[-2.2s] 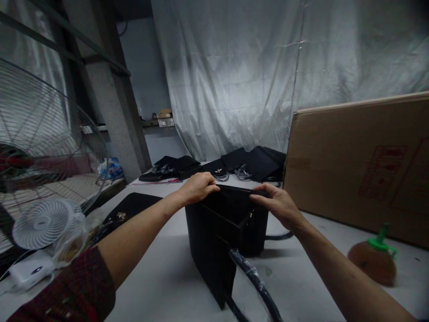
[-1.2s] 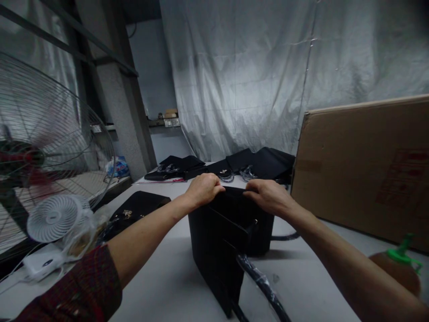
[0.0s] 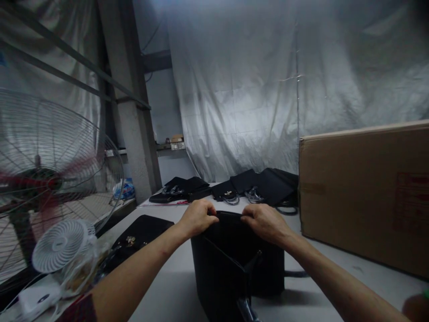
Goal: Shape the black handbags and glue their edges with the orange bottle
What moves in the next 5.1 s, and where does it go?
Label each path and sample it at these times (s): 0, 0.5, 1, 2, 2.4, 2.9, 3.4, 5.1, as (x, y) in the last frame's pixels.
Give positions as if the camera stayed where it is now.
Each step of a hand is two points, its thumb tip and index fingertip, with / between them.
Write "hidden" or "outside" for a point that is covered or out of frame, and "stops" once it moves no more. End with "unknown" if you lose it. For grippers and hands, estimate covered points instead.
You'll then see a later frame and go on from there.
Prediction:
black handbag with gold clasp: (236, 262) (235, 263) (236, 262) (243, 255) (260, 283) (260, 284) (260, 286) hidden
left hand: (217, 218)/(216, 215) (215, 214)/(214, 216) (214, 213)/(214, 215) (219, 231)/(221, 208) (221, 231)/(220, 216) (224, 223)/(226, 222) (224, 222)/(227, 222) unknown
right hand: (243, 216)/(244, 220) (243, 217)/(244, 221) (232, 216)/(233, 215) (241, 218)/(242, 219) (244, 219)/(244, 223) (244, 220)/(244, 226) (233, 220)/(231, 222) unknown

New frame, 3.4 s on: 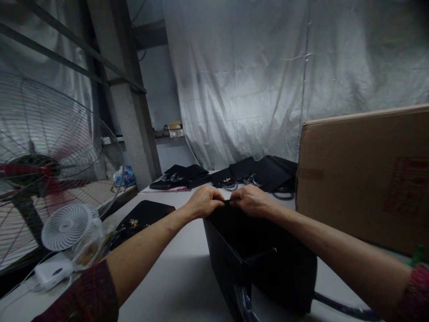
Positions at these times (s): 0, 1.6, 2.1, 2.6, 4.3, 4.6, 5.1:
black handbag with gold clasp: (256, 259) hidden hidden hidden (241, 250) (246, 245) (244, 251)

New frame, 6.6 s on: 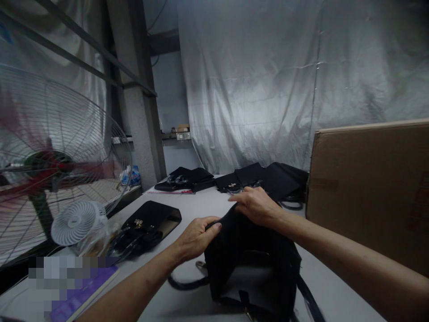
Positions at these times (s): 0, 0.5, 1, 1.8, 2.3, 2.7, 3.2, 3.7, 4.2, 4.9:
black handbag with gold clasp: (251, 261) (252, 265) (248, 263) (250, 262) (249, 267) (250, 265) (251, 265) (248, 264) (239, 254) (226, 254)
left hand: (222, 225)/(228, 224) (213, 221)/(213, 231) (234, 217)/(240, 217) (237, 221)/(248, 221) (250, 210)/(246, 211) (237, 209)/(237, 211) (239, 212)/(247, 209) (237, 212)/(245, 209) (222, 198)/(221, 194) (216, 207)/(214, 198)
right hand: (238, 207)/(233, 205) (240, 209)/(244, 215) (241, 210)/(241, 213) (257, 207)/(252, 203) (254, 205)/(252, 209) (259, 206)/(255, 204) (256, 204)/(255, 207) (254, 204)/(253, 206) (256, 199)/(253, 193) (251, 220)/(248, 221)

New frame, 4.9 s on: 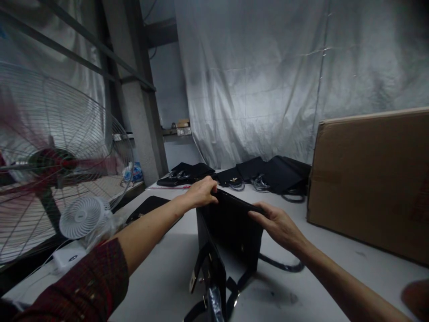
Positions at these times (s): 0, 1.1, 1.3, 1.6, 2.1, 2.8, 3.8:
black handbag with gold clasp: (227, 246) (227, 244) (226, 243) (227, 239) (227, 241) (235, 243) (242, 253)
left hand: (216, 201)/(215, 192) (211, 192)/(211, 194) (210, 192)/(211, 193) (211, 192)/(211, 193) (212, 192)/(213, 193) (219, 199)/(216, 190) (226, 203)/(225, 202)
right hand: (251, 212)/(248, 214) (255, 204)/(251, 203) (251, 203)/(249, 203) (248, 201)/(248, 203) (236, 196)/(235, 197) (227, 195)/(225, 195) (233, 199)/(231, 199)

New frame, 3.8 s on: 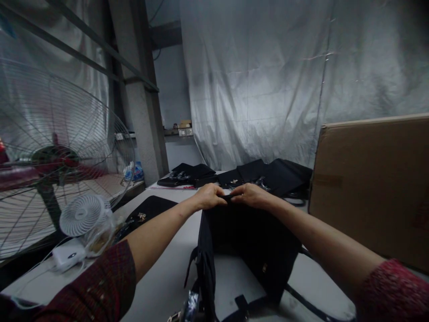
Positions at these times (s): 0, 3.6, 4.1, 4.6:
black handbag with gold clasp: (241, 255) hidden (212, 201) (263, 159)
left hand: (227, 204)/(226, 203) (216, 235)/(218, 237) (196, 221)/(197, 225) (204, 222)/(205, 229)

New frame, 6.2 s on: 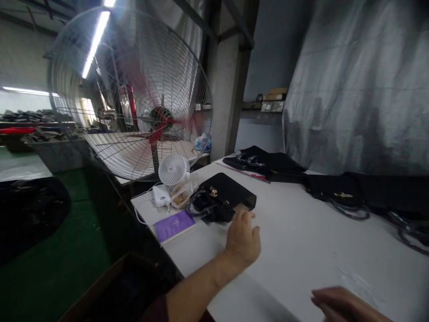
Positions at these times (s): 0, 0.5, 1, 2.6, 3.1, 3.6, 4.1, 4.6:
black handbag with gold clasp: (223, 196) (229, 196) (295, 199) outside outside outside outside outside
left hand: (255, 227)/(256, 216) (227, 213)/(228, 206) (274, 216)/(273, 203) (317, 276)/(302, 246) outside/(376, 298) outside outside/(421, 308) outside

